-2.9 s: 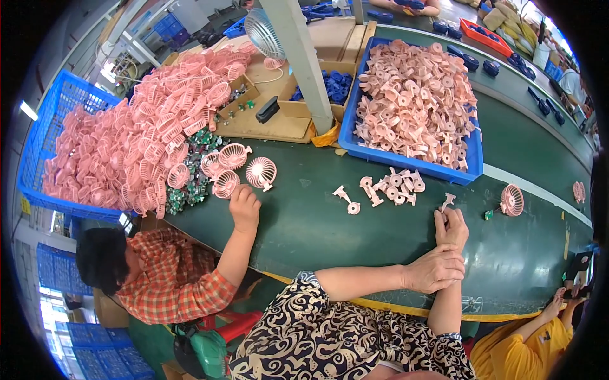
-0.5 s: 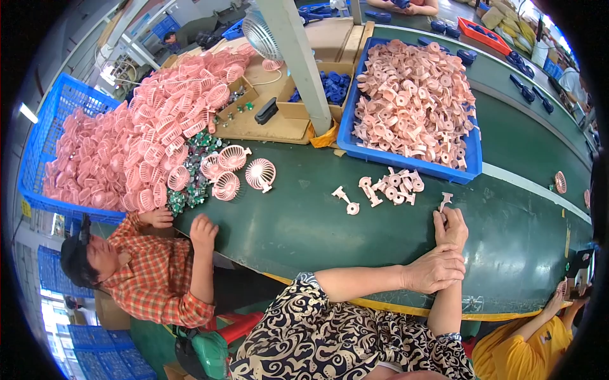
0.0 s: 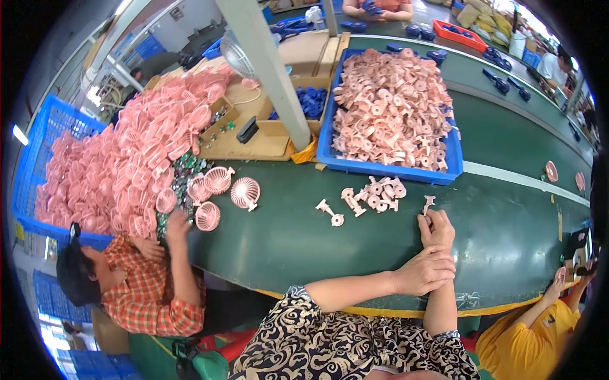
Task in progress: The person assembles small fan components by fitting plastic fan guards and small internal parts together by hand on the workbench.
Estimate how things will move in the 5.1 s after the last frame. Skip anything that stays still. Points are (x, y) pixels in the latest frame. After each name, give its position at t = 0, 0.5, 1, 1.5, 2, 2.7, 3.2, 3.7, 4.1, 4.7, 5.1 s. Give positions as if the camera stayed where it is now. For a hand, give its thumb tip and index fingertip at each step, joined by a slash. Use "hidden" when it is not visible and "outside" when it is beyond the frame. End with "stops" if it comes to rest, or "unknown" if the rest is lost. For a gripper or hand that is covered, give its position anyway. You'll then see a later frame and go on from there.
small pink plastic motor cover with stem: (427, 204) (428, 204) (427, 204) (427, 201) (426, 201) (425, 204) (420, 206) (409, 207) stops
left hand: (444, 282)/(451, 277) (443, 282)/(452, 277) (442, 282)/(452, 276) (443, 279)/(452, 274) (442, 277)/(450, 273) (440, 277)/(448, 274) (438, 275)/(445, 271) (435, 274)/(445, 268) (434, 277)/(446, 269) (427, 274)/(445, 271) (426, 273)/(446, 270)
right hand: (421, 216)/(427, 214) (420, 217)/(426, 215) (420, 216)/(426, 214) (420, 214)/(426, 211) (418, 213)/(424, 210) (415, 215)/(421, 215) (409, 220)/(415, 219) (401, 224)/(408, 221) stops

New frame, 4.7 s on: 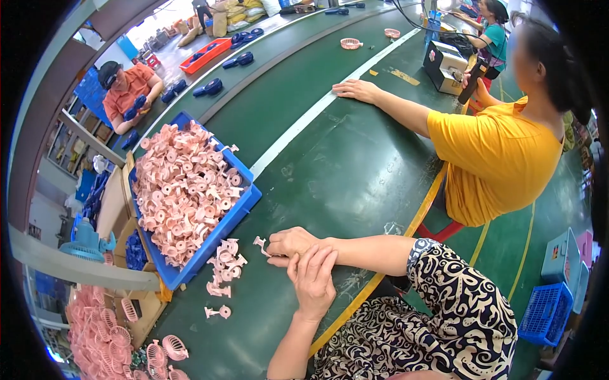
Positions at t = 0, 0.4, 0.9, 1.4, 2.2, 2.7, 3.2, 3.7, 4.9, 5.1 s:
small pink plastic motor cover with stem: (262, 246) (262, 246) (263, 246) (261, 246) (262, 247) (261, 246) (262, 245) (261, 245) (271, 230) (270, 230)
left hand: (327, 268)/(334, 252) (326, 269)/(333, 251) (332, 267)/(335, 252) (334, 267)/(333, 252) (334, 267)/(334, 252) (333, 267)/(334, 251) (334, 265)/(335, 251) (332, 265)/(333, 251) (217, 321)/(208, 317) (210, 352)/(203, 348)
right hand: (273, 262)/(273, 253) (272, 263)/(274, 254) (273, 262)/(276, 254) (271, 262)/(274, 255) (272, 263)/(275, 255) (272, 264)/(274, 255) (272, 262)/(274, 254) (270, 262)/(273, 254) (278, 242)/(277, 237) (278, 242)/(278, 236)

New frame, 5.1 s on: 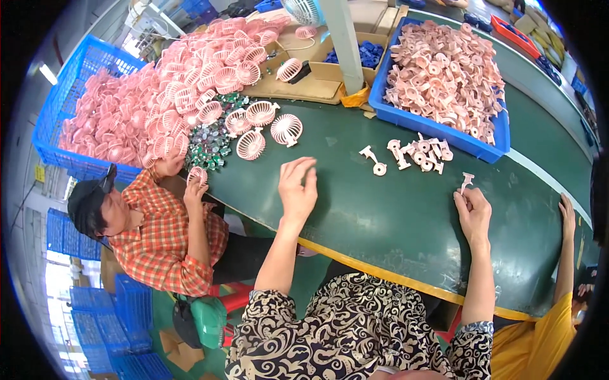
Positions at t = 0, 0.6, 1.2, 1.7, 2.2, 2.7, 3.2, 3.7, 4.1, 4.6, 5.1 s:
small pink plastic motor cover with stem: (465, 183) (466, 184) (468, 185) (483, 184) (463, 186) (465, 195) (465, 195) (450, 213) (409, 245) stops
pink fan guard with wired circuit board: (197, 177) (197, 177) (294, 186) (290, 188) (409, 225) (435, 235) (431, 237) (435, 242) (439, 232) (434, 230) (447, 244)
left hand: (314, 169)/(315, 160) (344, 190)/(346, 184) (318, 192)/(321, 186) (280, 183)/(278, 171) (379, 259)/(389, 241) (373, 235)/(388, 206) (375, 228)/(376, 222) (382, 236)/(382, 233) (384, 237)/(385, 235) (390, 234)/(385, 234) (398, 238)/(393, 215)
right hand: (458, 195)/(462, 193) (458, 196)/(462, 195) (460, 196)/(463, 195) (482, 194)/(483, 190) (470, 195)/(472, 189) (466, 201)/(472, 192) (466, 201)/(473, 191) (456, 223)/(463, 211) (413, 255)/(422, 245) (410, 254)/(415, 250) (409, 257)/(414, 254)

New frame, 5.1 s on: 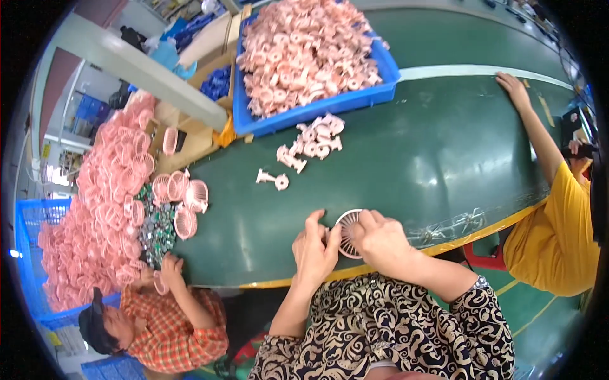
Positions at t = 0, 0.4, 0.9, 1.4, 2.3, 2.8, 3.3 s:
pink fan guard with wired circuit board: (354, 234) (355, 226) (352, 226) (354, 211) stops
left hand: (338, 229)/(320, 211) (338, 220)/(319, 200) (337, 223)/(329, 210) (336, 213)/(329, 206) (332, 214)/(327, 208) stops
right hand: (361, 239)/(363, 233) (362, 235)/(360, 225) (355, 232)/(354, 225) (343, 232)/(342, 225) (340, 223)/(345, 224) (340, 231)/(342, 228) (339, 228)/(343, 228)

